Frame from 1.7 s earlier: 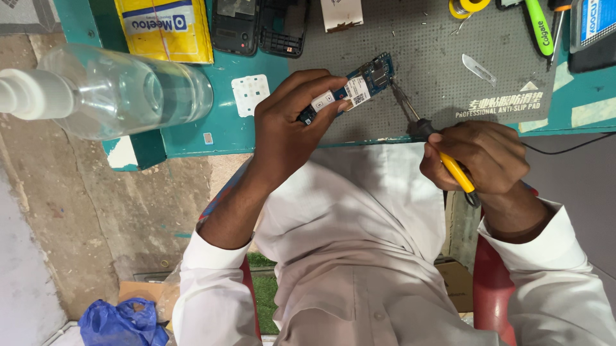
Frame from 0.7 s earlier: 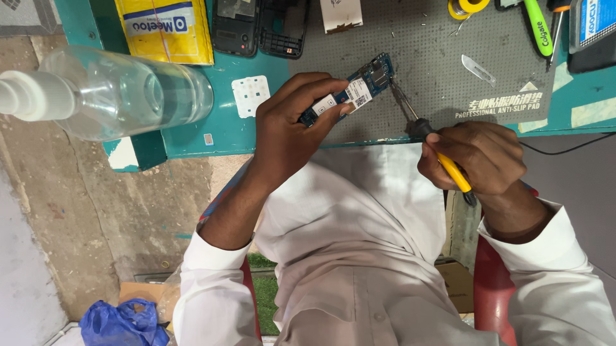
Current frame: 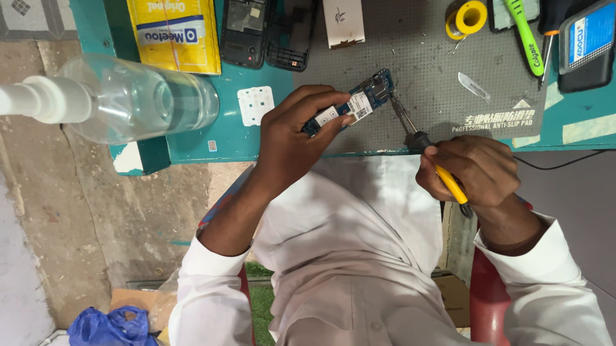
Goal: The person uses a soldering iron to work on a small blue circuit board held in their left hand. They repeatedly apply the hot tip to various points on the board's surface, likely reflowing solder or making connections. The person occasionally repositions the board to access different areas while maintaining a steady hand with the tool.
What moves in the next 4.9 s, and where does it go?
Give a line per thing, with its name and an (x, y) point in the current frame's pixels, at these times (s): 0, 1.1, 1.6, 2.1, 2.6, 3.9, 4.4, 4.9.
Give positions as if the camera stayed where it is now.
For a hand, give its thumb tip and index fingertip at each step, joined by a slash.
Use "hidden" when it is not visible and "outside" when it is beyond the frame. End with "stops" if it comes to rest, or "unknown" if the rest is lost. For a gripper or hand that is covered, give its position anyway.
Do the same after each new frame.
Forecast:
left hand: (350, 120)/(345, 95) (350, 122)/(344, 96) (350, 120)/(345, 95) (365, 131)/(341, 102) (358, 137)/(340, 105) stops
right hand: (428, 150)/(437, 153) (425, 149)/(435, 153) (426, 149)/(435, 152) (427, 153)/(435, 153) (428, 150)/(441, 154) (423, 150)/(435, 151) (424, 150)/(431, 149) (423, 148)/(426, 147)

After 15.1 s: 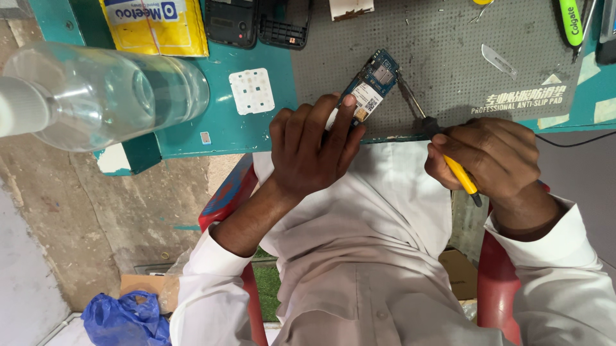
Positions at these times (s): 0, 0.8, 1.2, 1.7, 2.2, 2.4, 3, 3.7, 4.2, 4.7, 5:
small blue circuit board: (361, 96) (361, 96) (361, 97) (358, 99) (358, 109) (358, 108) (352, 108) (349, 121) stops
left hand: (362, 127)/(347, 96) (361, 126)/(347, 97) (362, 127)/(347, 96) (362, 129)/(344, 95) (365, 108)/(398, 63) (372, 90)/(394, 55) (371, 82)/(374, 48) (369, 60)/(372, 54) (353, 60)/(356, 54) (361, 69)/(361, 56) (358, 75)/(363, 60)
right hand: (437, 135)/(448, 143) (433, 139)/(445, 139) (434, 140)/(441, 141) (440, 140)/(448, 142) (446, 146)/(452, 146) (449, 145)/(452, 144) (437, 142)/(445, 135) (434, 146)/(440, 137) (440, 148)/(441, 136) stops

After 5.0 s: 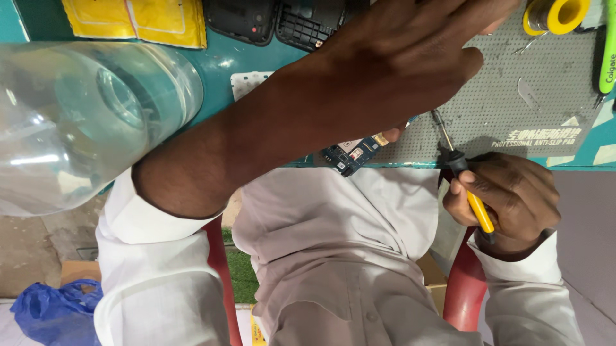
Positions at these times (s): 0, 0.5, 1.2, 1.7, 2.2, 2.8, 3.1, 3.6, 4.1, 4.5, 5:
small blue circuit board: (372, 142) (372, 142) (372, 142) (373, 142) (372, 143) (373, 145) (373, 145) (372, 146) (371, 146) (367, 151) (364, 156)
left hand: (386, 88)/(399, 74) (394, 89)/(408, 71) (392, 94)/(405, 75) (395, 93)/(405, 76) (385, 98)/(408, 74) (389, 102)/(402, 76) (389, 98)/(402, 76) (394, 100)/(422, 73) (409, 100)/(429, 80) (415, 52)/(428, 64) (424, 53)/(509, 35)

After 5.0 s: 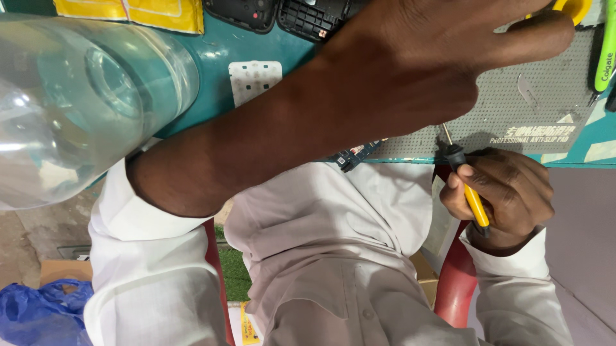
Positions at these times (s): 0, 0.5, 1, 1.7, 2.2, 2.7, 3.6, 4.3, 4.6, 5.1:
small blue circuit board: (367, 147) (370, 139) (374, 131) (374, 131) (375, 131) (373, 133) (373, 136) (378, 124) stops
left hand: (431, 42)/(519, 23) (424, 60)/(449, 56) (384, 98)/(415, 77) (383, 98)/(411, 73) (384, 99)/(413, 72) (403, 85)/(417, 61) (400, 86)/(416, 62) (385, 101)/(409, 70) (386, 100)/(414, 68) (389, 93)/(410, 68)

